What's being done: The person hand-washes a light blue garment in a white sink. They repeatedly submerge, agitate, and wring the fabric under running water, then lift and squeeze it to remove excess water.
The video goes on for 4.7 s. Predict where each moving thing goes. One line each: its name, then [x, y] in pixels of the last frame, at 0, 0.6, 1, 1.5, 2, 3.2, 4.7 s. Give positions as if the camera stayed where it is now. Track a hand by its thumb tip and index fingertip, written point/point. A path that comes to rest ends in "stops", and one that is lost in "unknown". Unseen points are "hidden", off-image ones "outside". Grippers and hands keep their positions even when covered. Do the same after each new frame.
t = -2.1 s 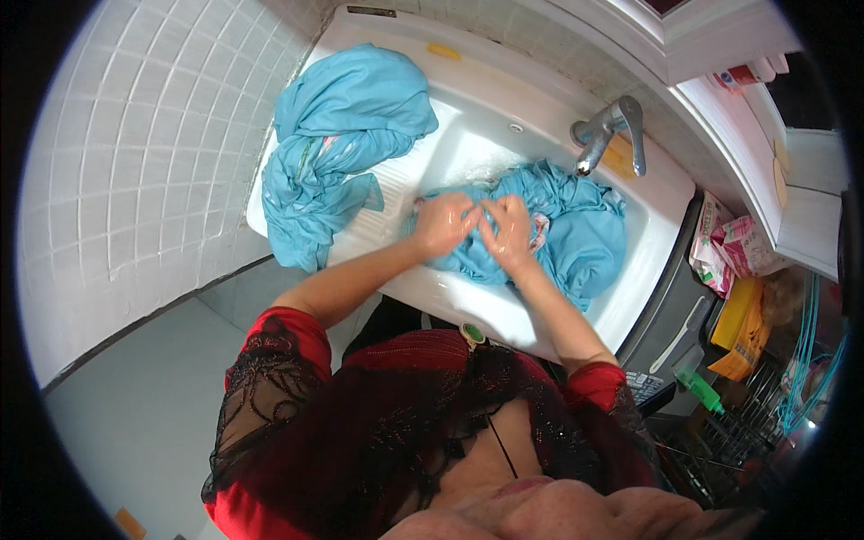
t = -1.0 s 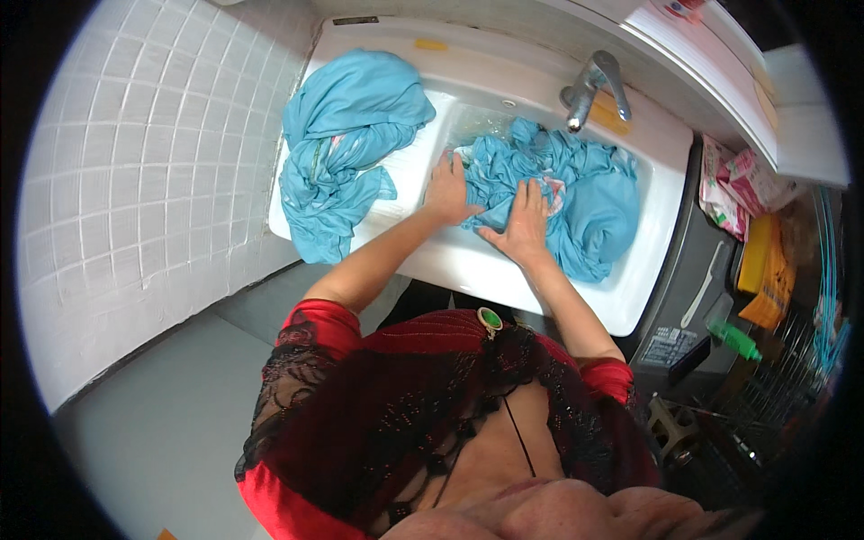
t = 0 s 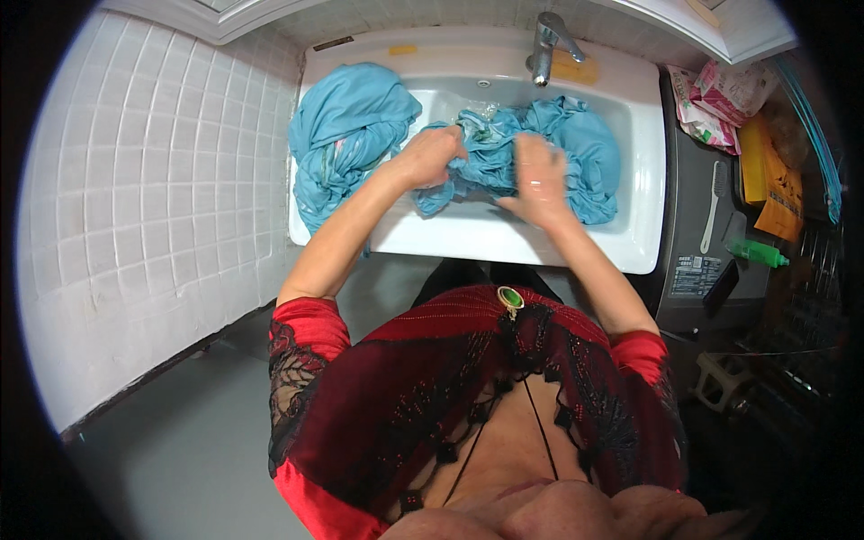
light blue floral garment: [513, 159] [501, 149] [501, 163] [468, 157] [471, 163] [476, 159] [475, 180]
left hand: [436, 168]/[463, 158] [453, 182]/[454, 193] [440, 104]/[466, 104] [386, 139]/[425, 108] [394, 167]/[415, 157] [407, 216]/[424, 183] [386, 178]/[426, 181]
right hand: [506, 197]/[521, 137] [528, 135]/[539, 118] [481, 226]/[508, 194] [492, 188]/[525, 123] [499, 105]/[506, 106] [432, 164]/[429, 144] [428, 152]/[425, 177]

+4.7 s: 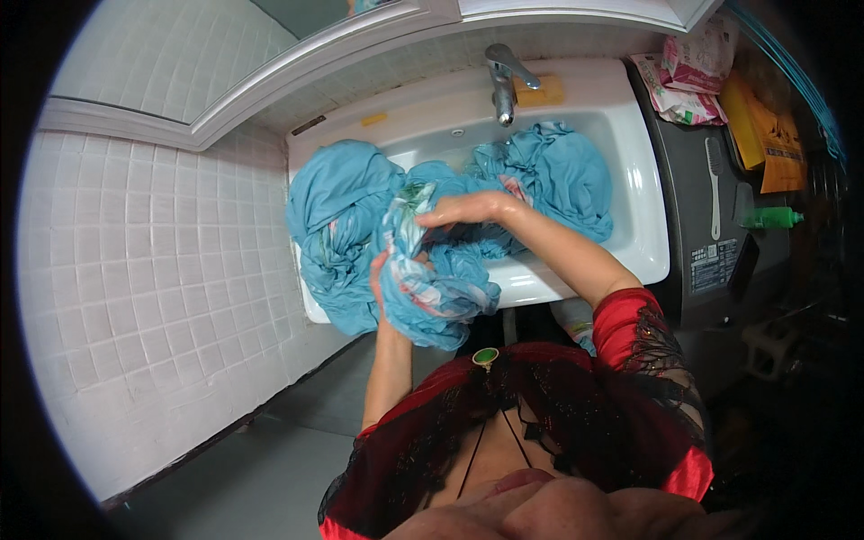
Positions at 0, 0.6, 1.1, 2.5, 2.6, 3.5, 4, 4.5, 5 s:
light blue floral garment: [466, 235] [460, 229] [467, 225] [500, 203] [498, 201] [495, 220] [514, 208] [530, 205] [515, 201]
left hand: [381, 251]/[419, 247] [366, 253]/[394, 233] [380, 244]/[407, 231] [478, 228]/[492, 230] [482, 228]/[495, 231] [504, 232]/[467, 236] [471, 213]/[467, 206] [481, 214]/[481, 210] [486, 214]/[465, 201]
right hand: [413, 219]/[420, 241] [495, 183]/[492, 173] [585, 219]/[590, 210] [515, 173]/[513, 168] [516, 157]/[511, 159] [460, 181]/[498, 150] [515, 182]/[518, 143] [476, 215]/[478, 192] [481, 148]/[485, 148]

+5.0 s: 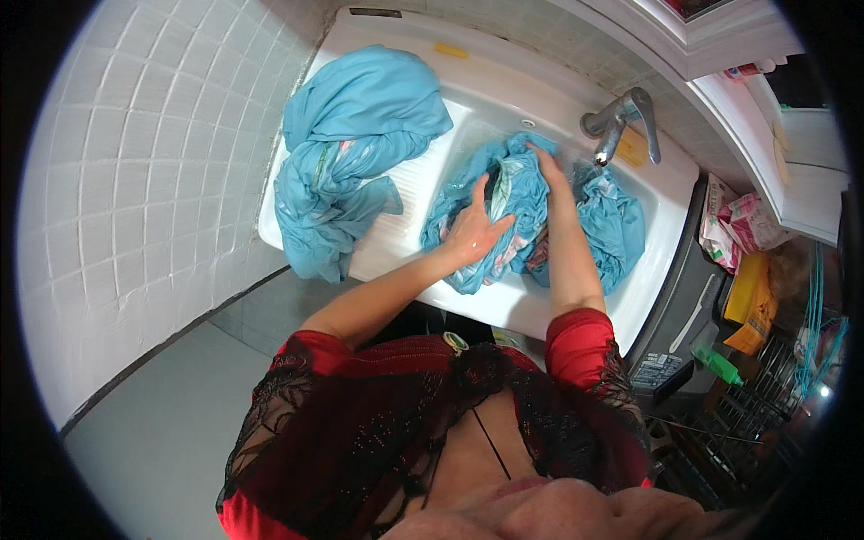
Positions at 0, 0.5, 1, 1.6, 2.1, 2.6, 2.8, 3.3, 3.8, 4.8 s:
light blue floral garment: [529, 213] [516, 219] [543, 219] [543, 216] [535, 215] [542, 212] [541, 213] [516, 215] [489, 193] [534, 210]
left hand: [504, 214]/[487, 187] [497, 198]/[488, 177] [480, 187]/[485, 180] [482, 197]/[478, 199] [473, 178]/[473, 171] [480, 195]/[485, 188] [480, 201]/[476, 197] [490, 221]/[495, 230] [479, 208]/[481, 167] [494, 224]/[473, 220]
right hand: [524, 142]/[525, 142] [509, 153]/[549, 146] [495, 250]/[512, 219] [487, 165]/[509, 149] [539, 198]/[539, 181] [480, 227]/[495, 196] [482, 184]/[503, 167] [507, 138]/[515, 143] [484, 208]/[487, 202] [478, 160]/[533, 153]

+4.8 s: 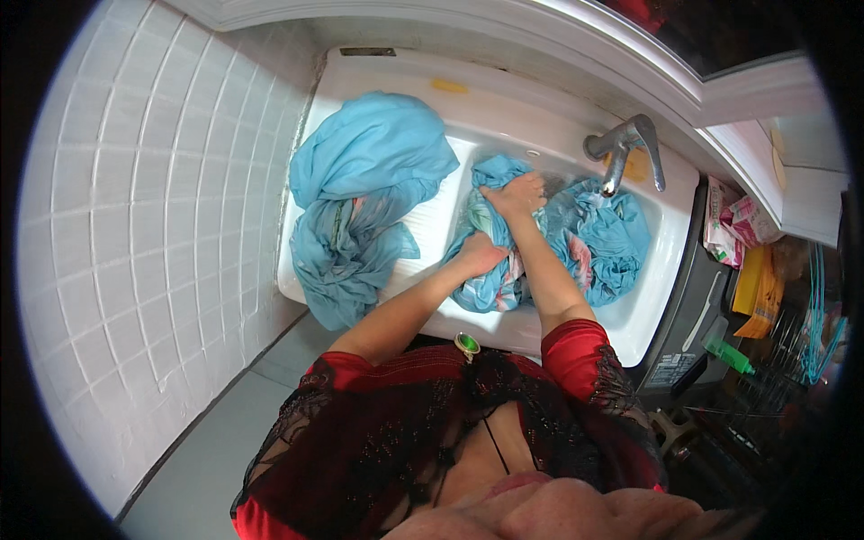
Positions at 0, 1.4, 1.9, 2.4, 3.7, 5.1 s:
light blue floral garment: [543, 232] [548, 236] [509, 242] [530, 223] [527, 244] [548, 243]
left hand: [506, 250]/[484, 247] [495, 227]/[485, 220] [477, 260]/[484, 235] [488, 245]/[487, 235] [496, 289]/[492, 274] [483, 230]/[491, 228]
right hand: [484, 188]/[536, 174] [490, 187]/[504, 179] [505, 172]/[498, 178] [516, 227]/[515, 224] [522, 186]/[551, 190] [485, 244]/[493, 210]

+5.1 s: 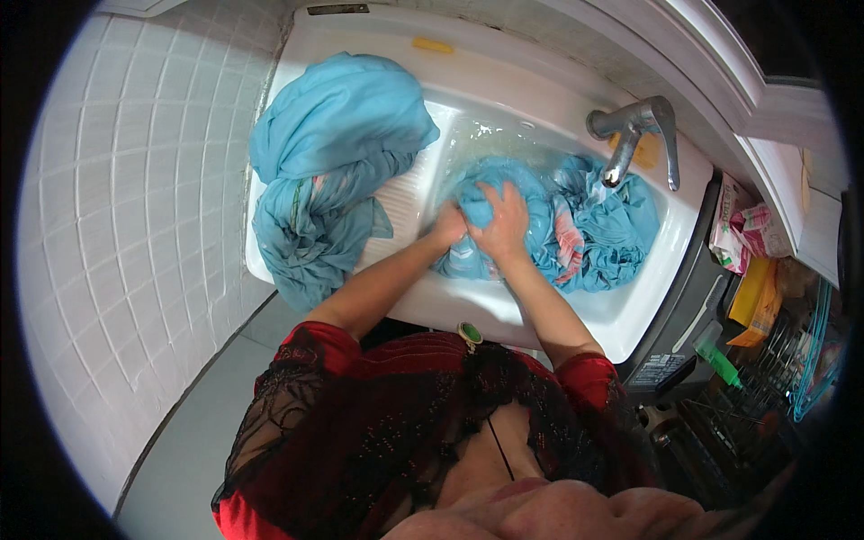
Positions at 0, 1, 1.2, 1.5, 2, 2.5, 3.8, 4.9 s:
left hand: [469, 202]/[479, 200] [466, 190]/[474, 190] [465, 203]/[469, 198] [470, 206]/[470, 207] [474, 187]/[479, 190] [472, 201]/[472, 191] [469, 192]/[474, 188] [473, 181]/[479, 186]
right hand: [469, 220]/[480, 184] [480, 260]/[488, 222] [468, 223]/[473, 185] [461, 158]/[478, 132] [549, 212]/[545, 196] [473, 205]/[480, 166] [476, 215]/[482, 183] [478, 257]/[485, 224]

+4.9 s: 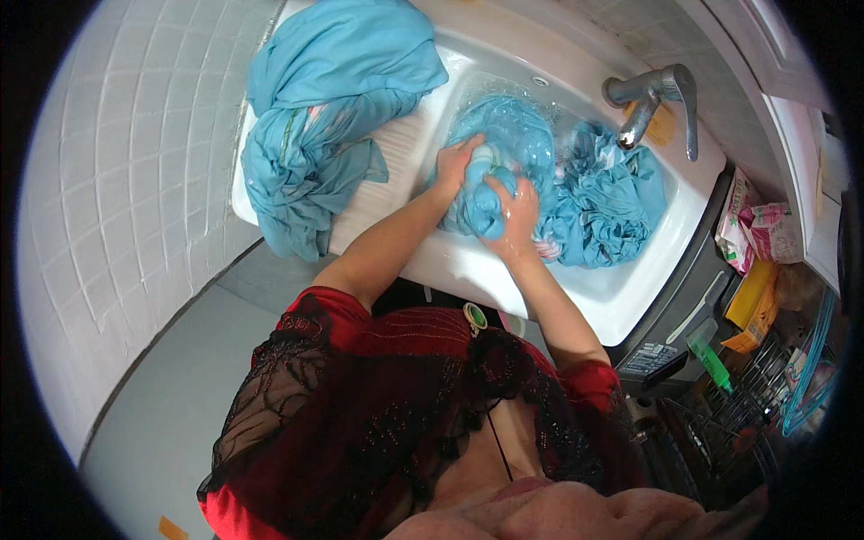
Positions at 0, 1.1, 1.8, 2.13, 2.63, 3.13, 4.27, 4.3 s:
light blue floral garment: [547, 186] [542, 184] [551, 175] [536, 181] [554, 178] [557, 179] [555, 170] [556, 171]
left hand: [477, 139]/[483, 146] [473, 133]/[475, 147] [475, 150]/[477, 162] [459, 133]/[473, 150] [475, 141]/[475, 143] [481, 157]/[479, 163] [476, 155]/[470, 154] [474, 147]/[474, 150]
right hand: [476, 214]/[487, 180] [499, 224]/[512, 185] [465, 107]/[487, 87] [541, 107]/[529, 102] [475, 181]/[484, 155] [470, 98]/[487, 84] [470, 110]/[488, 103] [470, 106]/[486, 99]

